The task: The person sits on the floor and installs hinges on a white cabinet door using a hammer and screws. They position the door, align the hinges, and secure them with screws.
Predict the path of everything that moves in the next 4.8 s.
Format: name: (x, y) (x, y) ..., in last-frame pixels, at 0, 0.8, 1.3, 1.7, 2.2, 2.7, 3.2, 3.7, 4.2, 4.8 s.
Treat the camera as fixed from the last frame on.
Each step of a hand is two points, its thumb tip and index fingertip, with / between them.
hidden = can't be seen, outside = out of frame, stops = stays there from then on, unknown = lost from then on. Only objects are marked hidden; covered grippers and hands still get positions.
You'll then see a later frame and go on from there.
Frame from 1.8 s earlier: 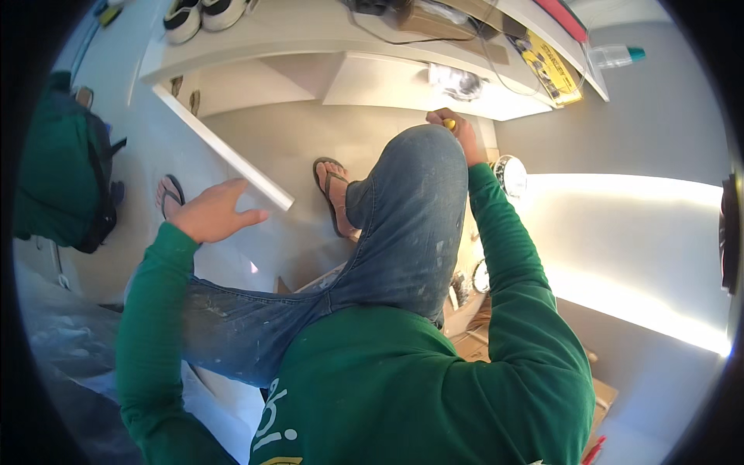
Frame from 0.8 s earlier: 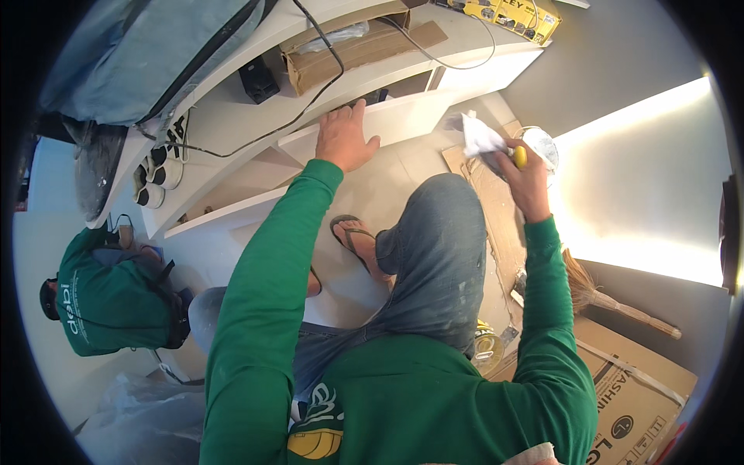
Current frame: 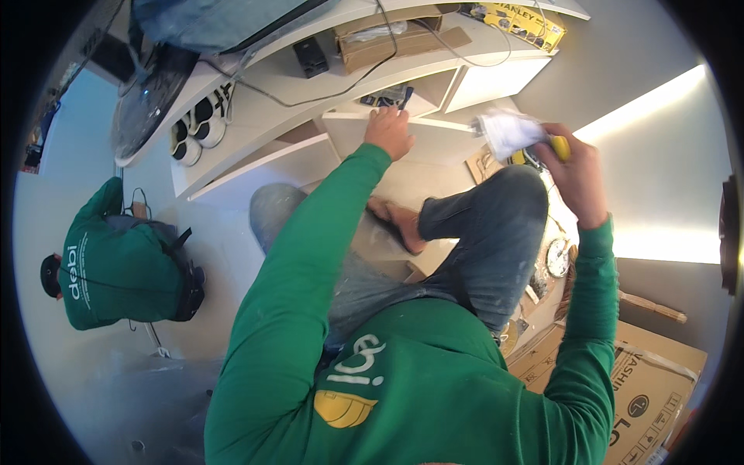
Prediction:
yellow-handled paintbrush: (546, 149) (466, 126) (447, 108) (447, 111) (405, 153) (430, 191) stops
crumpled white rag: (507, 133) (435, 137) (373, 146) (198, 207) (189, 248) (247, 115) (278, 94) stops
white cabinet door: (378, 137) (345, 208) (344, 152) stops
bunch of blue and silver packets: (387, 96) (387, 96) (387, 96) (387, 96) (387, 96) (387, 96) (387, 96) (407, 102) (506, 207) (520, 226)
left hand: (412, 138)/(402, 118) (378, 194)/(371, 169) (362, 156)/(358, 139) (192, 207)/(181, 206) (172, 249)/(166, 255) (241, 130)/(229, 124) (374, 180)/(364, 155) (420, 189)/(413, 165) (405, 180)/(404, 160) (408, 184)/(408, 163)
right hand: (536, 141)/(542, 128) (460, 135)/(462, 126) (425, 120)/(424, 109) (420, 133)/(420, 125) (411, 158)/(404, 160) (444, 209)/(447, 207) (389, 116)/(393, 95) (406, 125)/(406, 116) (506, 225)/(502, 223) (436, 219)/(439, 198)

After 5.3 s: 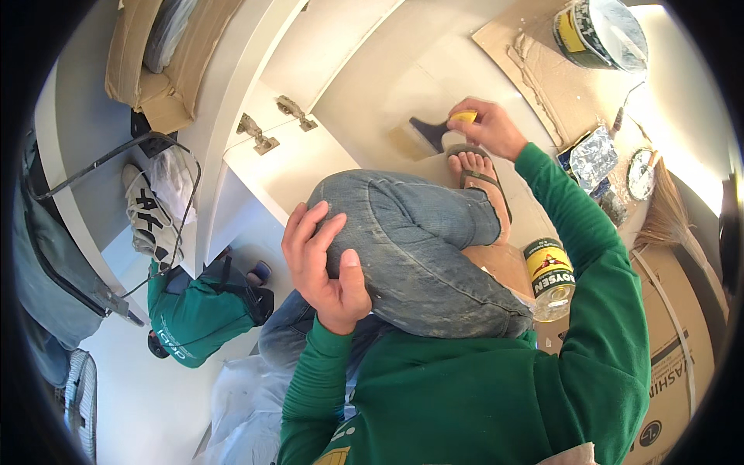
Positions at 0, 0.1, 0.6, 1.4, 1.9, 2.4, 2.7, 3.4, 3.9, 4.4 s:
yellow-handled paintbrush: (432, 133) (424, 121) (320, 111) (294, 67) (297, 85) (338, 44) (339, 62) (317, 46) (386, 127) (392, 103)
left hand: (350, 252)/(340, 217) (352, 254)/(342, 218) (353, 252)/(342, 219) (336, 241)/(328, 214) (334, 233)/(327, 208) (331, 231)/(324, 206) (332, 224)/(327, 198) (335, 224)/(330, 199) (340, 221)/(332, 194) (338, 217)/(331, 191)
right hand: (452, 126)/(455, 123) (440, 106)/(441, 109) (298, 87)/(323, 88) (305, 53)/(311, 58) (308, 80)/(319, 74) (342, 41)/(357, 40) (354, 67)/(358, 58) (312, 67)/(320, 60) (352, 96)/(352, 81) (334, 109)/(316, 89)

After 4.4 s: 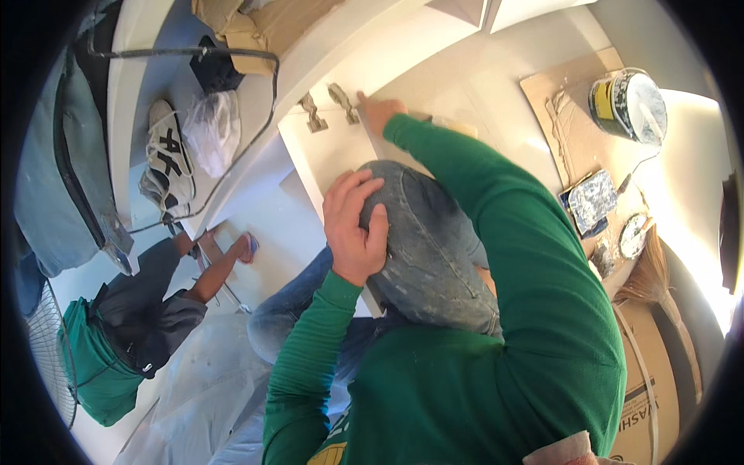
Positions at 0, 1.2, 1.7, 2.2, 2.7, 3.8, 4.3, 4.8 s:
yellow-handled paintbrush: (432, 121) (468, 74) (337, 51) (335, 52) (396, 17) (416, 6) (467, 182) (465, 180)
dark blue hinge packet: hidden hidden hidden (395, 17) (436, 53) (437, 106) stops
left hand: (377, 211)/(377, 185) (370, 220)/(368, 194) (379, 221)/(370, 192) (385, 215)/(375, 189) (384, 218)/(376, 190) (385, 222)/(379, 193) (385, 223)/(381, 194) (380, 226)/(380, 195)
right hand: (374, 111)/(362, 88) (442, 94)/(438, 80) (312, 53)/(312, 47) (314, 51)/(319, 38) (369, 17)/(374, 8) (402, 22)/(402, 15) (469, 169)/(467, 162) (462, 120)/(468, 122)

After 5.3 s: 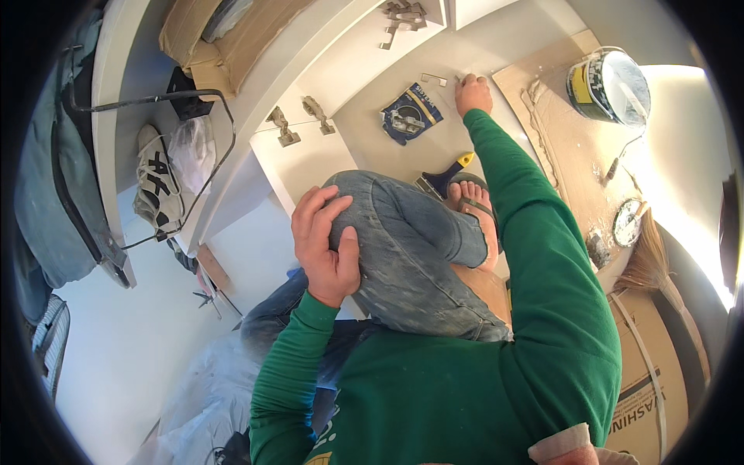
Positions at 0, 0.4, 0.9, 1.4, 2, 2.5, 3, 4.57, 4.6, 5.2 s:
white cabinet door: (305, 169) (305, 169) (305, 169) (305, 169) (305, 169) (305, 169) (369, 203) (323, 224) stops
small metal hinge cover: (463, 79) (428, 91) (293, 138) (312, 159) (313, 148) (307, 185) (318, 157) (298, 138) (294, 139) (287, 135)
left hand: (349, 231)/(347, 202) (350, 231)/(348, 201) (342, 233)/(339, 205) (339, 232)/(337, 202) (319, 155)/(319, 133) (283, 185)/(302, 165) (305, 148)/(292, 151) (273, 166)/(274, 150) (273, 166)/(274, 150) (283, 168)/(288, 143)
right hand: (453, 85)/(467, 81) (421, 101)/(422, 101) (298, 137)/(296, 138) (309, 138)/(305, 138) (331, 135)/(316, 122) (329, 169)/(354, 145) (334, 147)/(330, 144) (305, 142)/(310, 139) (304, 143)/(308, 141) (294, 141)/(299, 146)

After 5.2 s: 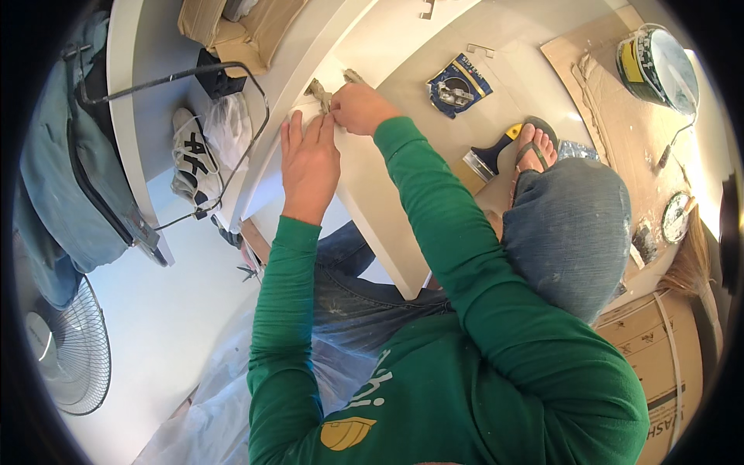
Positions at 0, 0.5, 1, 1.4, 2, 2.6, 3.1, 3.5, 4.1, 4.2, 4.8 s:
left hand: (326, 142)/(329, 116) (325, 121)/(325, 120) (321, 131)/(319, 115) (323, 132)/(319, 113) (329, 132)/(323, 118) (328, 132)/(325, 115) (326, 149)/(317, 125) (330, 147)/(320, 117) (331, 141)/(322, 114) stops

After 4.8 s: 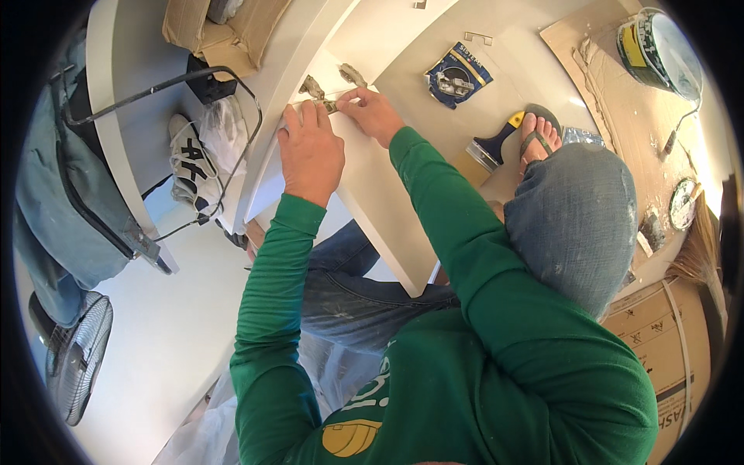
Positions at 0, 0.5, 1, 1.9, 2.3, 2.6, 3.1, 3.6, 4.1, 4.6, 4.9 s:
left hand: (329, 137)/(319, 108) (334, 142)/(323, 117) (340, 140)/(330, 126) (345, 167)/(335, 139) (349, 170)/(338, 136) unknown
right hand: (336, 105)/(339, 106) (336, 108)/(339, 108) (337, 107)/(339, 107) (314, 107)/(336, 105) (320, 105)/(335, 101) (321, 106)/(335, 101) (326, 106)/(326, 101) (339, 104)/(329, 97) (334, 101)/(330, 97) (336, 109)/(339, 108) (329, 104)/(333, 109)

